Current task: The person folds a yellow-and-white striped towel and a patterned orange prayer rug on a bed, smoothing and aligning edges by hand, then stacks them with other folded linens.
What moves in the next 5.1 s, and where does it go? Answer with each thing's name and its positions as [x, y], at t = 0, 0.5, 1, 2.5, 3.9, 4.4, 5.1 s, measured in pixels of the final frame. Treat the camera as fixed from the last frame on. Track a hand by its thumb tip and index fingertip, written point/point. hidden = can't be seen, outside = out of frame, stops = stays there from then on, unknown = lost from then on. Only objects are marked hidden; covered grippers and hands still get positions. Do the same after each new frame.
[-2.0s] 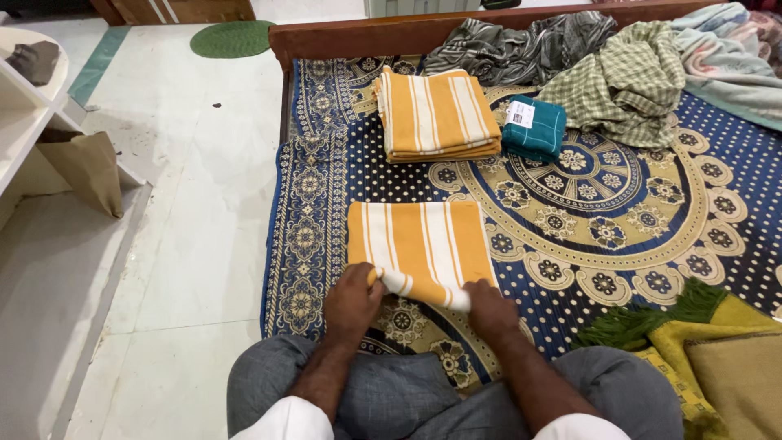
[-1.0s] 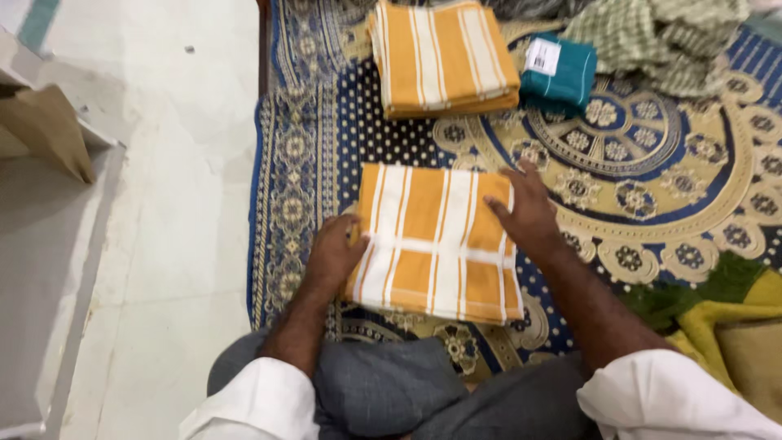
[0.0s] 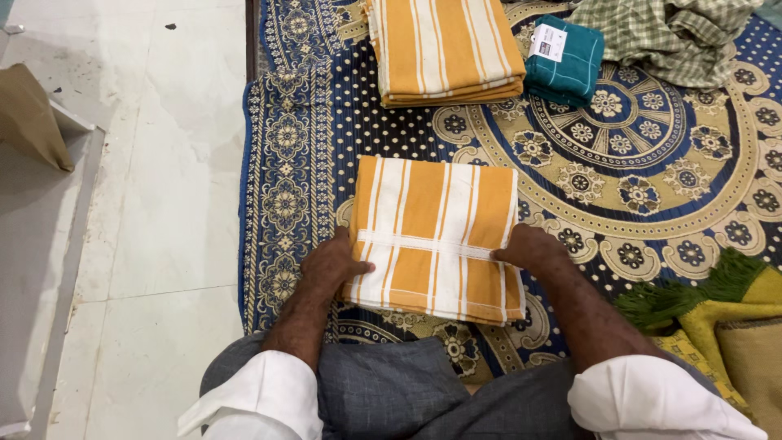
yellow-and-white striped towel: [436, 238] [431, 237] [432, 237] [442, 249] [441, 247] [402, 199] [379, 228]
left hand: [373, 271]/[343, 240] [375, 279]/[343, 236] [379, 267]/[359, 260] [411, 258]/[399, 213] [379, 240]/[377, 234] [392, 158]/[354, 119] [330, 246]/[285, 233]
right hand: [493, 260]/[518, 250] [496, 269]/[504, 271] [493, 264]/[516, 245] [433, 222]/[451, 185] [416, 333]/[389, 288] [420, 304]/[436, 265] [452, 254]/[478, 233]

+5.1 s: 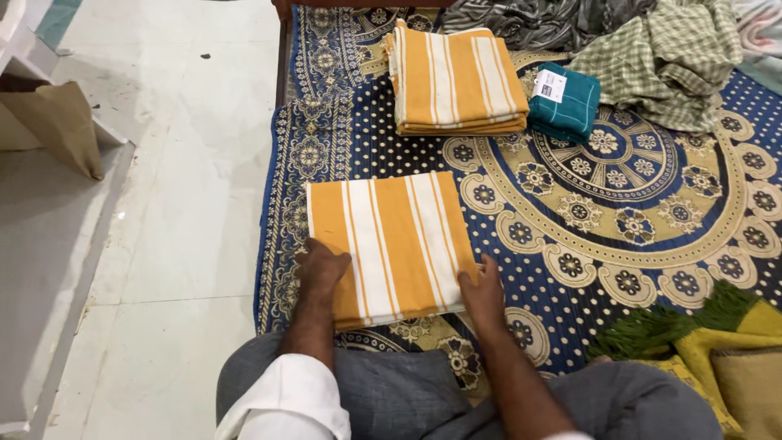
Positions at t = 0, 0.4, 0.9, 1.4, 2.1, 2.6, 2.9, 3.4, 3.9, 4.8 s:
yellow-and-white striped towel: [389, 248] [391, 248] [404, 252] [446, 188] [464, 64] [464, 64] [464, 64] [464, 64] [464, 64] [471, 60]
left hand: [345, 259]/[305, 245] [350, 258]/[339, 249] [348, 241]/[305, 217] [391, 182]/[385, 125] [396, 251]/[385, 213] [411, 303]/[412, 259] [420, 321]/[424, 288] [439, 316]/[443, 301] [447, 319]/[449, 303] [454, 280]/[456, 256]
right hand: [458, 272]/[482, 254] [451, 261]/[451, 252] [463, 268]/[476, 219] [518, 214]/[523, 144] [537, 216]/[547, 198] [507, 284]/[496, 253] [506, 302]/[496, 269] [501, 318]/[494, 282] [501, 311]/[495, 284] [448, 114]/[436, 131]

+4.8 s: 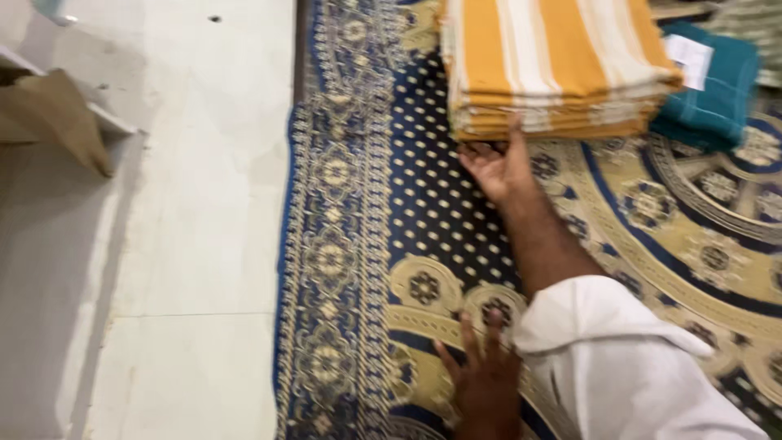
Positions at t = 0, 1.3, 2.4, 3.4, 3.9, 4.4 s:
yellow-and-white striped towel: [556, 43] [550, 337] [566, 342] [529, 370] [527, 345] [514, 328]
left hand: [516, 364]/[521, 333] [407, 408]/[395, 411] [479, 368]/[461, 328] [435, 401]/[372, 335] [514, 368]/[510, 314] [502, 359]/[499, 299]
right hand: [517, 122]/[494, 139] [642, 377]/[633, 381] [634, 343]/[621, 334] [638, 348]/[674, 307] [531, 340]/[561, 288] [516, 264]/[534, 217]

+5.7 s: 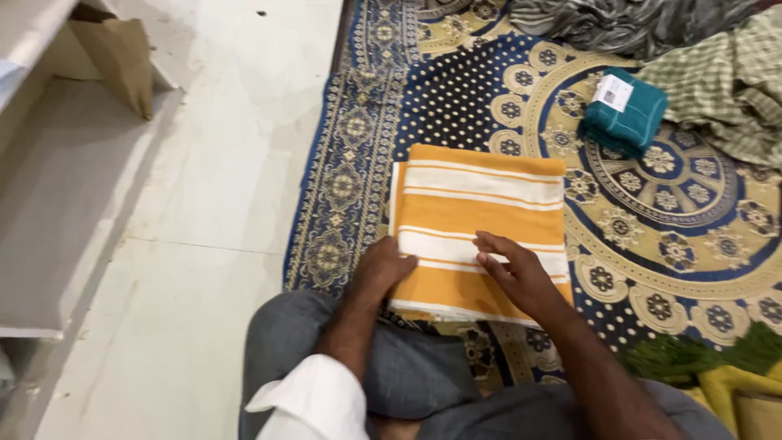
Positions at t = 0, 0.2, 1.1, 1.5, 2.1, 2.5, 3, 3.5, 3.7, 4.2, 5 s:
yellow-and-white striped towel: [483, 232] [484, 234] [519, 219] [568, 198] [636, 196] [630, 203] [588, 190] [461, 234] [455, 237] [464, 336] [464, 336]
yellow-and-white striped towel: hidden hidden [447, 233] [469, 236] [477, 232] [417, 199] [254, 170] [255, 162] [257, 162] [455, 183] [482, 246]
left hand: [413, 260]/[391, 243] [440, 258]/[421, 225] [444, 259]/[410, 217] [448, 263]/[435, 214] [448, 256]/[433, 206] [392, 206]/[381, 146] [282, 183]/[230, 135] [283, 181]/[236, 131] [280, 177]/[236, 132] [394, 244]/[396, 146] [414, 268]/[412, 229]
right hand: [480, 262]/[479, 239] [473, 255]/[474, 226] [535, 222]/[528, 217] [585, 205]/[581, 186] [680, 208]/[704, 170] [702, 207]/[720, 173] [579, 176]/[581, 143] [400, 228]/[389, 204] [371, 263]/[372, 239] [472, 237]/[436, 232] [547, 249]/[554, 237]

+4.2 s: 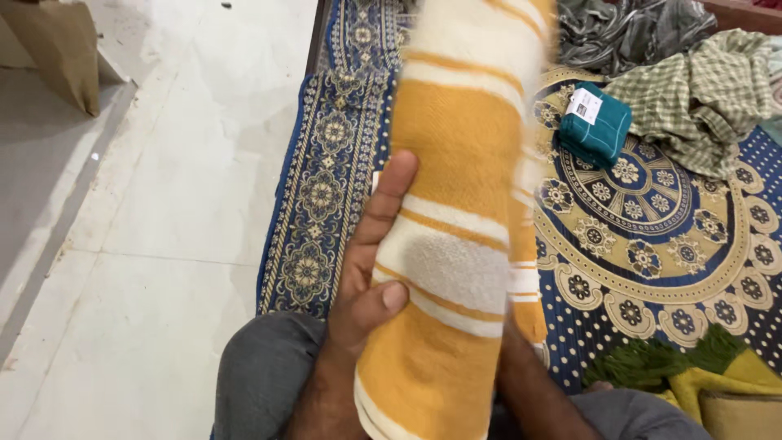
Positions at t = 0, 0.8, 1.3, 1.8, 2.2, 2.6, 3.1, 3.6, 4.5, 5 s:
yellow-and-white striped towel: [525, 269] [525, 269] [525, 269] hidden hidden hidden hidden hidden hidden [451, 248]
yellow-and-white striped towel: [455, 214] [467, 268] [471, 264] [456, 279] [454, 277] [453, 280] [453, 278] [454, 277] [464, 273] [479, 274]
left hand: [405, 293]/[398, 179] [404, 294]/[400, 253] [413, 292]/[413, 251] [409, 304]/[402, 263] [403, 270]/[381, 252] [410, 266]/[390, 247] [412, 265]/[380, 231] [408, 271]/[363, 231] [415, 285]/[391, 253] [407, 274]/[387, 253]
right hand: [468, 265]/[428, 258] [535, 271]/[540, 257] [535, 277]/[544, 233] [513, 296]/[521, 257] [513, 283]/[540, 274] [508, 293]/[529, 280] [513, 289]/[533, 268] [503, 295]/[556, 257] [456, 286]/[461, 255] [460, 284]/[449, 246]

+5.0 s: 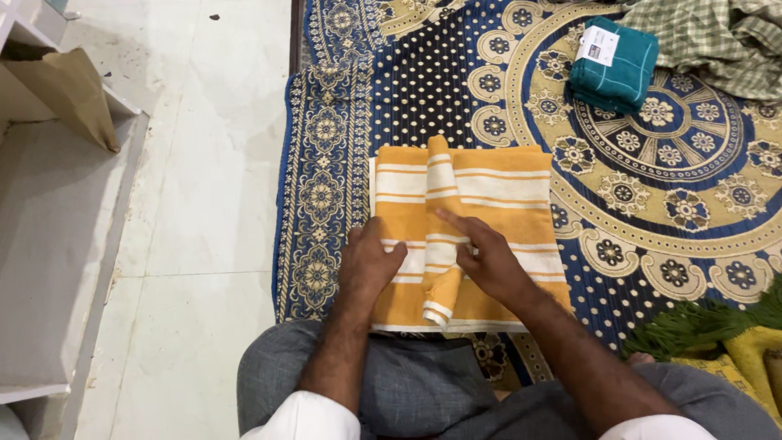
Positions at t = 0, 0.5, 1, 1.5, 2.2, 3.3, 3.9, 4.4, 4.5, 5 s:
yellow-and-white striped towel: [409, 214] [434, 225] [439, 233] [573, 198] [689, 196] hidden hidden hidden hidden hidden
yellow-and-white striped towel: [483, 235] [497, 237] [500, 239] [616, 113] hidden [657, 210] stops
yellow-and-white striped towel: hidden [393, 211] [393, 211] [444, 235] [458, 232] [460, 228] [430, 225] [402, 225] [381, 225] [420, 218]
left hand: [408, 244]/[385, 224] [450, 275]/[446, 224] [443, 267]/[457, 266] [406, 242]/[391, 231] [410, 255]/[380, 223] [400, 238]/[366, 197] [422, 218]/[414, 211] [392, 209]/[363, 181] [368, 207]/[332, 177] [356, 187]/[305, 137]
right hand: [460, 248]/[444, 209] [454, 233]/[453, 214] [453, 246]/[458, 227] [610, 184]/[599, 169] [728, 170]/[716, 160] [523, 245]/[538, 230] [456, 282]/[442, 240] [445, 294]/[447, 230] [446, 288]/[438, 243] [524, 224]/[507, 193]

